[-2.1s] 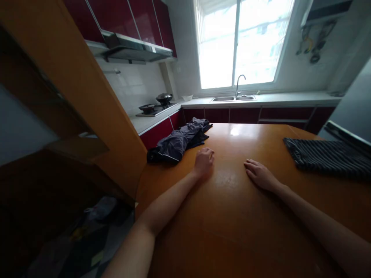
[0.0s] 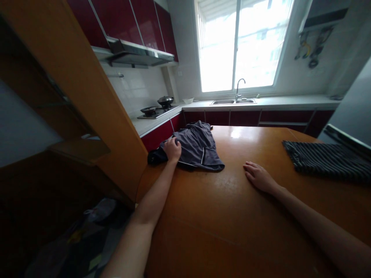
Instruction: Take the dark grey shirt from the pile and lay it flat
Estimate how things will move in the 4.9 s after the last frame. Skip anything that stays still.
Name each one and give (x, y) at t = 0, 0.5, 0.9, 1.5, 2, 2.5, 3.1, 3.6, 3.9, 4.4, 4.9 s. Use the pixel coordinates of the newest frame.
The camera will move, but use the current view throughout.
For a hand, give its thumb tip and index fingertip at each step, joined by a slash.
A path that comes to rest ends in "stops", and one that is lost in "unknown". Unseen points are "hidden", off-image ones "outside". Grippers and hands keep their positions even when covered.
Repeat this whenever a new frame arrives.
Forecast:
dark grey polo shirt: (196, 147) (193, 147) (195, 146) (204, 145) (207, 145) (208, 145) (207, 151) (249, 156) (240, 156) (240, 158) (251, 164)
left hand: (178, 143)/(177, 139) (165, 146)/(164, 145) (172, 144)/(172, 138) (216, 160)/(222, 156) (222, 162)/(224, 160) (212, 158)/(210, 151) (213, 118)/(216, 117) (251, 169)/(256, 166) (215, 167)/(216, 156) (210, 168)/(213, 163) (210, 167)/(211, 161)
right hand: (246, 172)/(242, 167) (246, 171)/(242, 167) (246, 171)/(242, 167) (246, 171)/(242, 167) (245, 171)/(242, 166) (246, 171)/(242, 166) (248, 164)/(244, 161) (279, 154)/(273, 152) (258, 162)/(256, 162) (270, 158)/(266, 159) (312, 176)/(305, 176)

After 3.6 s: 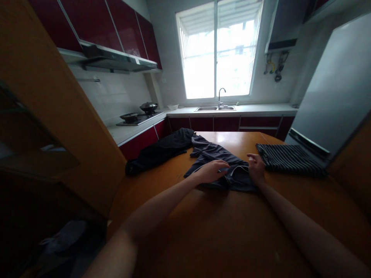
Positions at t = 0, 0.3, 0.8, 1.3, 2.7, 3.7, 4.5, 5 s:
dark grey polo shirt: (223, 161) (218, 162) (218, 163) (227, 168) (231, 192) hidden (230, 177) (231, 176)
left hand: (227, 173)/(231, 170) (196, 173)/(197, 163) (191, 175)/(195, 170) (191, 174)/(193, 167) (175, 163)/(178, 166) (183, 163)/(185, 168) (185, 208)/(188, 200) (200, 209)/(198, 199)
right hand: (251, 158)/(247, 156) (235, 166)/(233, 166) (244, 161)/(241, 163) (276, 175)/(272, 175) (193, 183)/(190, 177) unknown

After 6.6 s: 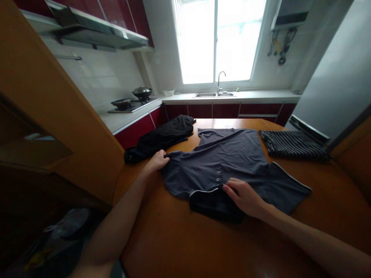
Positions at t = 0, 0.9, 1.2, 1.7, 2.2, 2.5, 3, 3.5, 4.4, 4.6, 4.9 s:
dark grey polo shirt: (229, 164) (228, 162) (227, 162) (227, 161) (229, 163) (229, 181) (230, 182) (225, 188) (225, 169) stops
left hand: (168, 160)/(167, 157) (198, 189)/(196, 192) (204, 190)/(203, 189) (198, 214)/(210, 192) (200, 216)/(211, 206) (203, 258)/(220, 243) (193, 139)/(191, 139) (199, 138)/(196, 135) (197, 125)/(195, 123) (205, 126)/(205, 121) (222, 136)/(220, 132)
right hand: (224, 186)/(229, 195) (237, 224)/(233, 215) (241, 221)/(236, 219) (249, 214)/(242, 213) (262, 231)/(251, 229) outside (261, 137)/(259, 137) unknown

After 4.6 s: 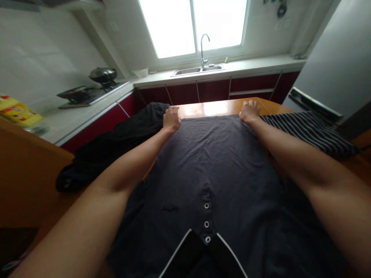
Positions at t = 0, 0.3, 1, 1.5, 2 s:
left hand: (182, 119)/(180, 110) (205, 131)/(203, 125) (200, 128)/(198, 122) (206, 138)/(206, 129) (205, 174)/(211, 159)
right hand: (240, 110)/(243, 107) (211, 128)/(213, 120) (221, 125)/(224, 119) (209, 133)/(210, 126) (205, 171)/(202, 154)

